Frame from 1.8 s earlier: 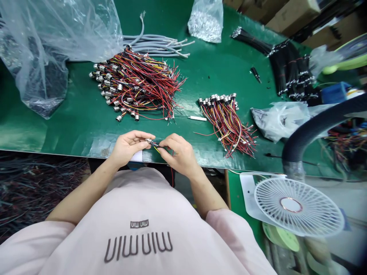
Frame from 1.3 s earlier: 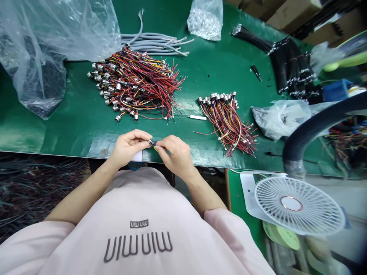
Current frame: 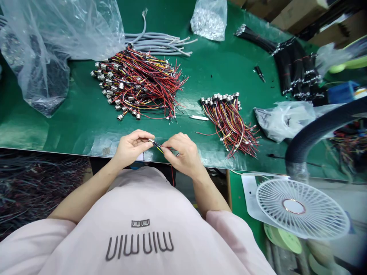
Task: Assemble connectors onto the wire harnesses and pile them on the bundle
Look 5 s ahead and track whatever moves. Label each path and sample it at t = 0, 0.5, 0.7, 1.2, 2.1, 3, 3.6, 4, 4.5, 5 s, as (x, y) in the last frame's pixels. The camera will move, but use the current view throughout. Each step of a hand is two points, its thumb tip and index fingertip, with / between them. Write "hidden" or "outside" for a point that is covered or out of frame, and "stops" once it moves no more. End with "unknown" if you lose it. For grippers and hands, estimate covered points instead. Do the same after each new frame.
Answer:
red, yellow and black wire harness with metal connector: (162, 150) (164, 152) (164, 154) (164, 149) (246, 116) hidden hidden hidden hidden hidden
red, yellow and black wire harness with metal connector: hidden hidden hidden hidden hidden (131, 84) (122, 104) (117, 91) (92, 104) (133, 130)
left hand: (153, 145)/(154, 139) (154, 146)/(154, 141) (154, 145)/(153, 140) (151, 143)/(150, 136) (151, 139)/(151, 132) (150, 143)/(152, 137) (117, 98)/(125, 113) (65, 68)/(104, 79) outside (153, 131)/(154, 133)
right hand: (162, 146)/(162, 150) (158, 143)/(159, 151) (159, 143)/(159, 147) (155, 145)/(151, 146) (250, 111)/(246, 111) (121, 82)/(125, 85) (124, 109)/(124, 106) (115, 93)/(112, 86) (154, 121)/(146, 122) (161, 149)/(153, 138)

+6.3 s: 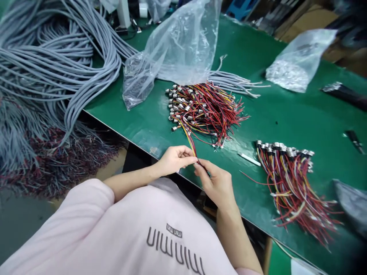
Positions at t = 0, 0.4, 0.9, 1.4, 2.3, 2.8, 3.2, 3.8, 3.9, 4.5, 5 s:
red, yellow and black wire harness with metal connector: (193, 149) (190, 149) (193, 158) (213, 173) (217, 176) stops
left hand: (200, 159)/(193, 158) (201, 160)/(201, 157) (193, 143)/(192, 148) (207, 156)/(205, 160) (205, 156)/(204, 157) (205, 156)/(203, 158) (205, 155)/(200, 159) (206, 163)/(201, 164) (206, 164)/(201, 165) (207, 162)/(202, 162) (207, 165)/(204, 163)
right hand: (195, 165)/(190, 162) (194, 165)/(190, 164) (205, 178)/(199, 181) (240, 181)/(242, 169) (217, 180)/(208, 172) (217, 174)/(210, 173) (214, 173)/(209, 173) (208, 167)/(203, 169) (206, 168)/(201, 169) (208, 168)/(205, 172) (220, 171)/(210, 174)

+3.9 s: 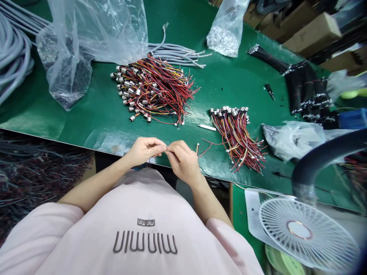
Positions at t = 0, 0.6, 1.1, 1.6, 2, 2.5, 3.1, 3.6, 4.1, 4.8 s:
left hand: (168, 147)/(166, 149) (167, 146)/(165, 146) (168, 149)/(167, 147) (167, 146)/(165, 145) (169, 148)/(165, 147) (168, 139)/(161, 147) (171, 147)/(167, 150) (172, 149)/(166, 152) (171, 147)/(166, 149) (169, 143)/(166, 146)
right hand: (168, 151)/(164, 154) (171, 150)/(169, 155) (181, 150)/(173, 155) (176, 153)/(173, 157) (169, 149)/(167, 153) (183, 150)/(174, 153) (175, 153)/(173, 155) (178, 154)/(172, 157) (177, 154)/(171, 155) (172, 148)/(169, 154)

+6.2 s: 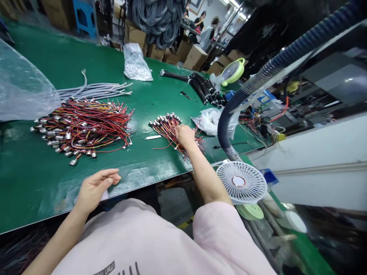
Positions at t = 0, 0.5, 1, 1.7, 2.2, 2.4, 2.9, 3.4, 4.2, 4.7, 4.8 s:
red, yellow and black wire harness with metal connector: hidden hidden (93, 147) (120, 172) (133, 170) (134, 173) (133, 170) (129, 169) (131, 172) (149, 177) (151, 175)
left hand: (113, 176)/(117, 171) (121, 182)/(124, 177) (106, 189)/(112, 185) (100, 176)/(112, 169) (107, 177)/(115, 173) (113, 178)/(120, 174) (114, 179)/(121, 176) (112, 181)/(118, 177) (107, 177)/(109, 171) (127, 189)/(131, 185) (128, 185)/(132, 181)
right hand: (176, 127)/(177, 130) (106, 150)/(105, 151) (70, 150)/(78, 144) (115, 178)/(108, 184) (140, 169)/(138, 169) (133, 167)/(128, 165) (87, 132)/(86, 133) (94, 163)/(82, 160) (134, 174)/(129, 166) (143, 160)/(136, 163) (144, 160)/(140, 165)

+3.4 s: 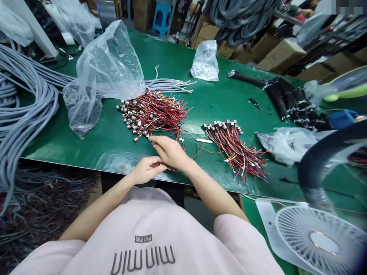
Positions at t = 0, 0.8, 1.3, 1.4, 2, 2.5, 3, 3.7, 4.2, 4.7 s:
red, yellow and black wire harness with metal connector: (181, 162) (182, 165) (199, 177) (201, 176) (186, 171) (196, 167) (195, 169) (202, 173) (195, 178) (189, 176)
left hand: (166, 166)/(168, 165) (162, 161)/(163, 156) (176, 179)/(179, 177) (177, 175)/(180, 174) (199, 156)/(198, 159) (202, 170)/(195, 177) (194, 171)/(187, 178) (175, 176)/(169, 184) (177, 175)/(178, 176) (171, 170)/(173, 166)
right hand: (155, 146)/(147, 139) (187, 168)/(183, 160) (199, 158)/(189, 159) (201, 159)/(194, 162) (184, 179)/(180, 182) (201, 163)/(200, 169) (203, 166)/(201, 169) (228, 164)/(225, 166) (230, 172)/(237, 165) (193, 176)/(190, 179)

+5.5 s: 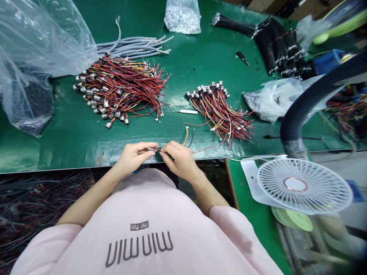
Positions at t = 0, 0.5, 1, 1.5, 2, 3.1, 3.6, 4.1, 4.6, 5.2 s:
red, yellow and black wire harness with metal connector: (175, 153) (175, 151) (173, 150) (169, 149) (169, 151) (170, 145) (171, 152) (166, 150) stops
left hand: (156, 153)/(158, 146) (156, 153)/(157, 144) (154, 151)/(157, 144) (149, 150)/(152, 144) (146, 152)/(150, 146) (149, 151)/(151, 146) (145, 144)/(147, 146) (145, 141)/(145, 146) (143, 142)/(144, 150) (138, 139)/(141, 146)
right hand: (161, 152)/(160, 157) (161, 150)/(158, 154) (159, 150)/(159, 154) (179, 140)/(175, 137) (173, 142)/(166, 144) (152, 149)/(152, 152) (181, 133)/(175, 138) (159, 153)/(162, 154) (168, 138)/(160, 136) (173, 148)/(164, 149)

